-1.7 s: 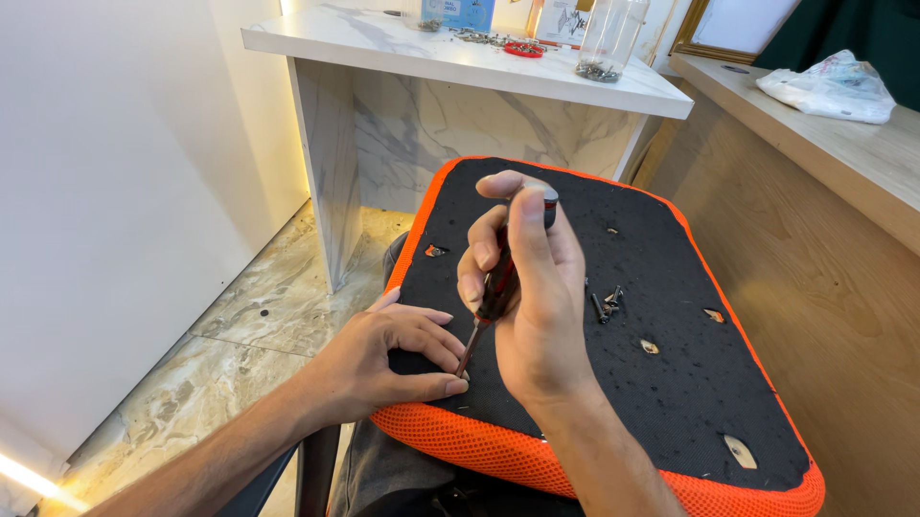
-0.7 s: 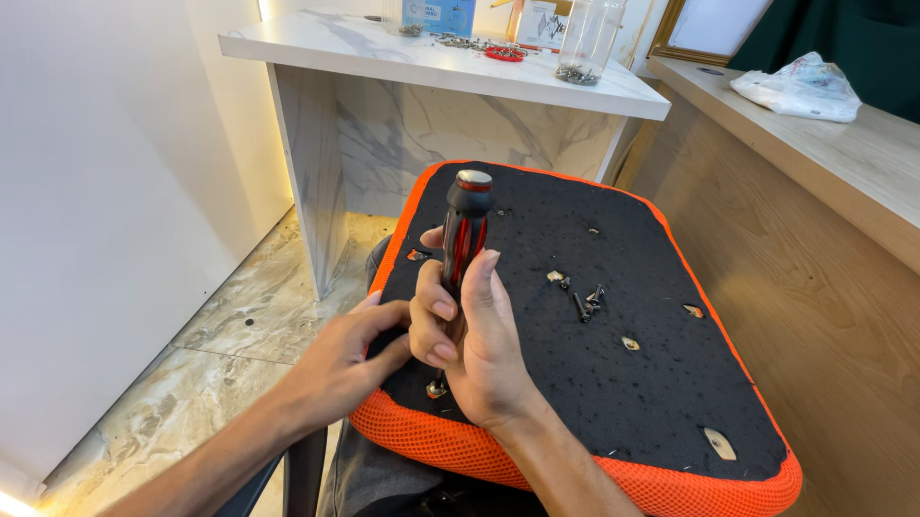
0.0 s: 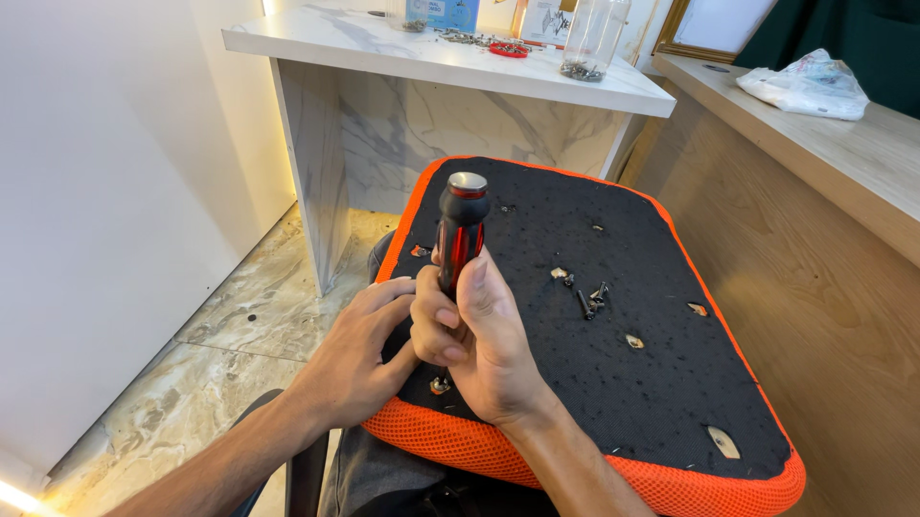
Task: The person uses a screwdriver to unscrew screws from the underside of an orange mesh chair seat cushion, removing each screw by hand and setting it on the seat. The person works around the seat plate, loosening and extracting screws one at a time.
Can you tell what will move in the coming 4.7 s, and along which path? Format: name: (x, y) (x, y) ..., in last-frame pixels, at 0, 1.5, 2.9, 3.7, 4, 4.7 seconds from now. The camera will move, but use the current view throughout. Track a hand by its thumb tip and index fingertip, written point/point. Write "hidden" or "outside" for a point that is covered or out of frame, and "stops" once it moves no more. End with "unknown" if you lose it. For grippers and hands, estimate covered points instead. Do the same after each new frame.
red and black screwdriver: (457, 261) (478, 259) (484, 259) (491, 256) (497, 255) (478, 261)
right hand: (490, 259)/(432, 263) (516, 234)/(448, 272) (532, 251)/(461, 260) (533, 251)/(470, 256) (539, 236)/(470, 257) (524, 240)/(445, 266)

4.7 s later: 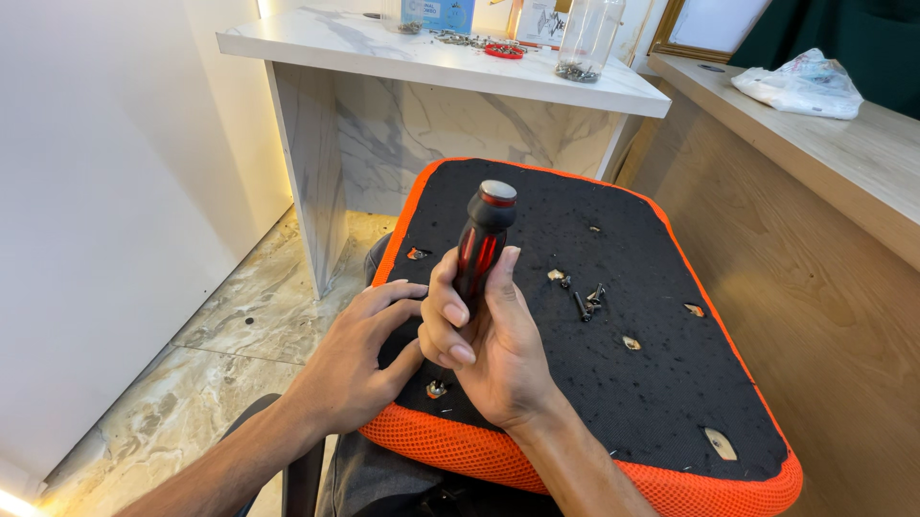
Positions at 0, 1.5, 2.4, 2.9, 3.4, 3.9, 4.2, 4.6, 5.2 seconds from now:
red and black screwdriver: (476, 264) (498, 273) (509, 264) stops
right hand: (522, 243)/(443, 270) (557, 256)/(473, 267) (551, 241)/(484, 261) (567, 238)/(495, 252) (574, 255)/(508, 258) (570, 251)/(505, 255) (570, 252)/(499, 257) (572, 252)/(495, 253) (563, 244)/(490, 259)

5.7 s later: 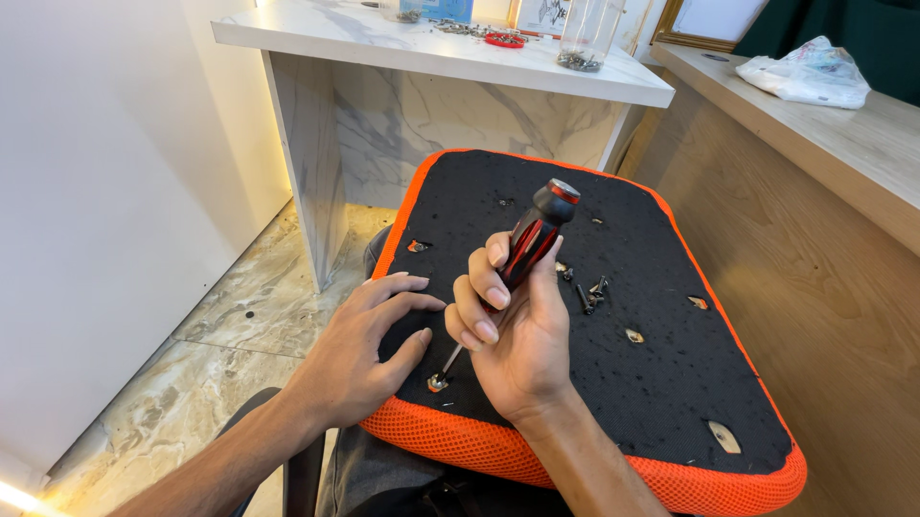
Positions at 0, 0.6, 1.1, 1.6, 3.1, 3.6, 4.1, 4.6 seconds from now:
red and black screwdriver: (520, 257) (514, 254) (512, 251) (522, 258) (508, 258) (380, 301) (400, 273) (461, 270)
left hand: (424, 340)/(434, 309) (425, 340)/(433, 309) (425, 340)/(433, 309) (423, 340)/(433, 310) (422, 341)/(432, 313) (410, 367)/(396, 365) (419, 346)/(416, 317) (423, 344)/(425, 308)
right hand: (563, 224)/(496, 252) (565, 247)/(494, 250) (560, 239)/(492, 243) (560, 224)/(499, 251) (588, 177)/(490, 208) (376, 228)/(369, 318) (394, 232)/(375, 253) (468, 200)/(442, 249)

